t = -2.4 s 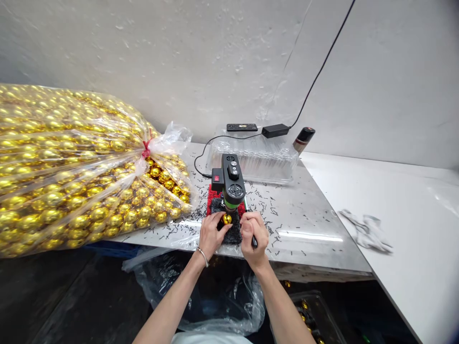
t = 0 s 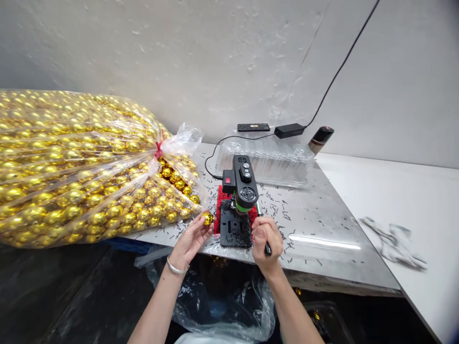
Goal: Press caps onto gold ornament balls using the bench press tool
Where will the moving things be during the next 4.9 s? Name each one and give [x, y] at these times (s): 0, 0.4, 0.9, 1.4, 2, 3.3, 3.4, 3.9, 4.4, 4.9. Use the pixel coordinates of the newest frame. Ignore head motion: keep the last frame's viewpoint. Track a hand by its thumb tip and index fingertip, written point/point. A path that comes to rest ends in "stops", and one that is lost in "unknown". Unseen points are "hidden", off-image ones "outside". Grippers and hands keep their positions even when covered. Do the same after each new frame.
black press lever handle: [267, 247] [268, 247] [267, 248] [261, 250] [274, 241] [267, 247] [266, 247] [277, 236] [278, 233] [269, 247]
gold ornament ball: [207, 219] [231, 220] [237, 222] [237, 222] [236, 238] hidden hidden hidden hidden hidden
gold ornament ball: hidden hidden hidden hidden hidden [199, 211] [201, 213] [219, 216] [232, 221] [236, 222]
left hand: [206, 219]/[209, 212] [234, 223]/[231, 214] [239, 227]/[237, 218] [239, 227]/[238, 217] [240, 245]/[237, 230] [208, 212]/[204, 205] [209, 213]/[206, 208] [222, 214]/[222, 212] [236, 225]/[233, 214] [241, 227]/[238, 217]
right hand: [260, 229]/[254, 242] [259, 229]/[254, 241] [259, 231]/[253, 241] [259, 237]/[250, 242] [265, 221]/[259, 235] [260, 230]/[255, 244] [259, 229]/[254, 244] [265, 216]/[261, 231] [266, 213]/[260, 228] [261, 230]/[255, 241]

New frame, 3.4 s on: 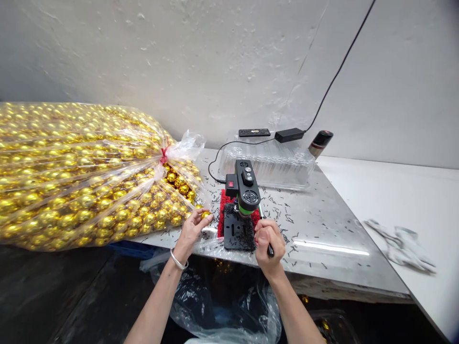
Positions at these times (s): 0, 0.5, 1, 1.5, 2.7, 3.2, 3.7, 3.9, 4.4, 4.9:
black press lever handle: [270, 248] [279, 236] [280, 233] [272, 248] [276, 242] [271, 246] stops
gold ornament ball: [205, 216] [223, 219] [235, 224] [240, 225] [240, 248] hidden hidden hidden hidden hidden
gold ornament ball: hidden hidden hidden hidden hidden hidden hidden [201, 197] [223, 217] [237, 222]
left hand: [213, 216]/[210, 211] [225, 216]/[225, 215] [239, 228]/[237, 217] [244, 230]/[241, 220] [244, 256]/[243, 239] [204, 206]/[206, 206] [207, 208]/[201, 208] [207, 203]/[204, 196] [224, 215]/[223, 211] [239, 226]/[237, 216]
right hand: [262, 231]/[258, 246] [268, 217]/[264, 232] [268, 214]/[263, 229] [264, 231]/[258, 242] [267, 224]/[261, 235] [264, 229]/[257, 240] [263, 230]/[258, 241] stops

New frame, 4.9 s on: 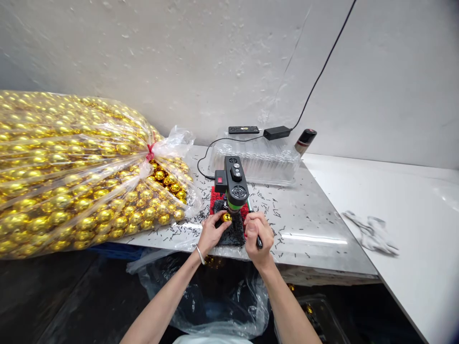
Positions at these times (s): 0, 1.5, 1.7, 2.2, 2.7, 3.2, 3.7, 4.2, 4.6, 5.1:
black press lever handle: [258, 241] [265, 227] [262, 234] [259, 237] [259, 238] [263, 234] [261, 237] [253, 243] [252, 244] [262, 238]
gold ornament ball: [227, 218] [229, 221] [229, 255] hidden hidden hidden hidden hidden hidden hidden
gold ornament ball: hidden hidden hidden hidden [184, 190] [218, 220] [229, 221] [229, 220] [230, 220] [228, 242]
left hand: [229, 221]/[227, 212] [230, 227]/[227, 217] [230, 261]/[229, 246] [188, 196]/[190, 195] [192, 193]/[188, 188] [222, 221]/[220, 215] [232, 224]/[230, 215] [233, 225]/[230, 216] [233, 225]/[230, 216] [230, 248]/[229, 232]
right hand: [251, 224]/[246, 238] [256, 212]/[251, 227] [254, 216]/[248, 228] [252, 221]/[246, 232] [252, 221]/[246, 232] [253, 217]/[248, 229] [252, 220]/[247, 231] [249, 232]/[243, 238] [248, 232]/[242, 239] [254, 220]/[248, 231]

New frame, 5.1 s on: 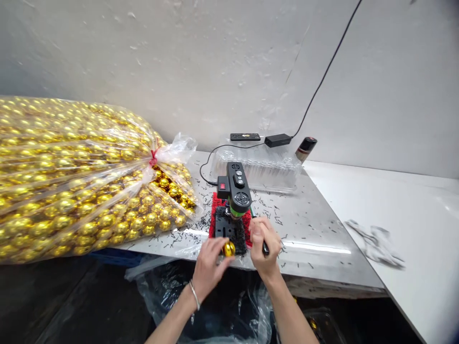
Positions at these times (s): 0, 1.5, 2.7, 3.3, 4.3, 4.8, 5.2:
black press lever handle: [265, 247] [263, 247] [262, 247] [256, 252] [267, 237] [261, 247] [262, 247]
gold ornament ball: hidden [202, 224] [228, 227] [231, 227] [230, 247] hidden hidden
left hand: [231, 255]/[230, 239] [198, 219]/[205, 217] [231, 230]/[229, 220] [234, 231]/[231, 222] [234, 253]/[232, 237] [197, 211]/[200, 209] [197, 201]/[197, 200]
right hand: [256, 228]/[250, 238] [254, 230]/[249, 241] [255, 230]/[250, 242] [251, 238]/[245, 246] [257, 220]/[253, 235] [255, 229]/[249, 242] [254, 230]/[248, 240]

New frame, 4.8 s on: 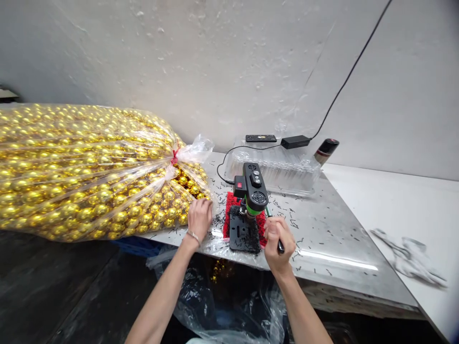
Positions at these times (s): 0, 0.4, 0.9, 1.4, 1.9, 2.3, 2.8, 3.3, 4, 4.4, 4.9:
black press lever handle: [279, 246] [279, 246] [279, 245] [279, 246] [278, 247] [278, 247] [278, 248] [272, 252] [286, 241] [281, 245] [280, 246]
gold ornament ball: hidden [207, 195] [216, 220] [240, 225] [241, 224] [237, 222] [246, 227] [245, 227] [245, 228] [239, 272] hidden
left hand: [213, 209]/[216, 207] [213, 199]/[213, 199] [214, 219]/[218, 214] [244, 227]/[241, 219] [245, 229]/[244, 220] [240, 225]/[239, 216] [248, 232]/[246, 222] [249, 232]/[246, 222] [249, 233]/[247, 222] [242, 267]/[242, 248] [211, 210]/[209, 212]
right hand: [272, 228]/[267, 240] [272, 229]/[265, 238] [271, 229]/[267, 241] [271, 229]/[266, 240] [270, 230]/[265, 241] [270, 231]/[265, 243] [271, 231]/[266, 243] [267, 238]/[261, 245] [275, 225]/[269, 237] [272, 227]/[268, 241] [272, 229]/[267, 242]

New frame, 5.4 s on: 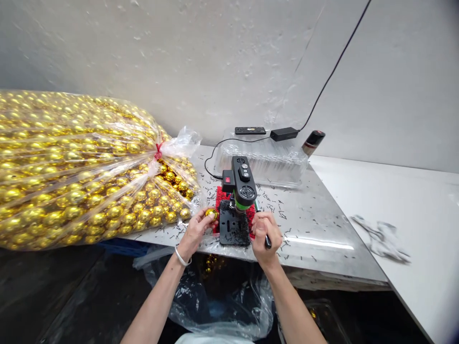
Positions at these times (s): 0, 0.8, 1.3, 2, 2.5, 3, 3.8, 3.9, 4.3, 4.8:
black press lever handle: [267, 241] [266, 242] [260, 246] [271, 239] [267, 241] [266, 241] [265, 241] [265, 241] [265, 241] [266, 229]
gold ornament ball: [212, 214] [236, 221] [236, 221] [234, 248] hidden hidden hidden hidden hidden hidden
gold ornament ball: hidden hidden hidden hidden hidden [184, 189] [220, 222] [219, 223] [217, 226] [221, 234]
left hand: [215, 214]/[215, 206] [238, 225]/[236, 216] [238, 225]/[236, 216] [236, 254]/[237, 240] [197, 202]/[201, 198] [196, 190]/[192, 185] [227, 225]/[222, 214] [227, 227]/[222, 216] [224, 229]/[220, 219] [230, 239]/[224, 226]
right hand: [260, 222]/[255, 235] [259, 225]/[255, 237] [256, 233]/[249, 239] [261, 220]/[257, 233] [259, 224]/[254, 236] [258, 225]/[253, 236] [258, 225]/[253, 237] [259, 225]/[253, 237] [259, 225]/[254, 238] [253, 226]/[262, 212]

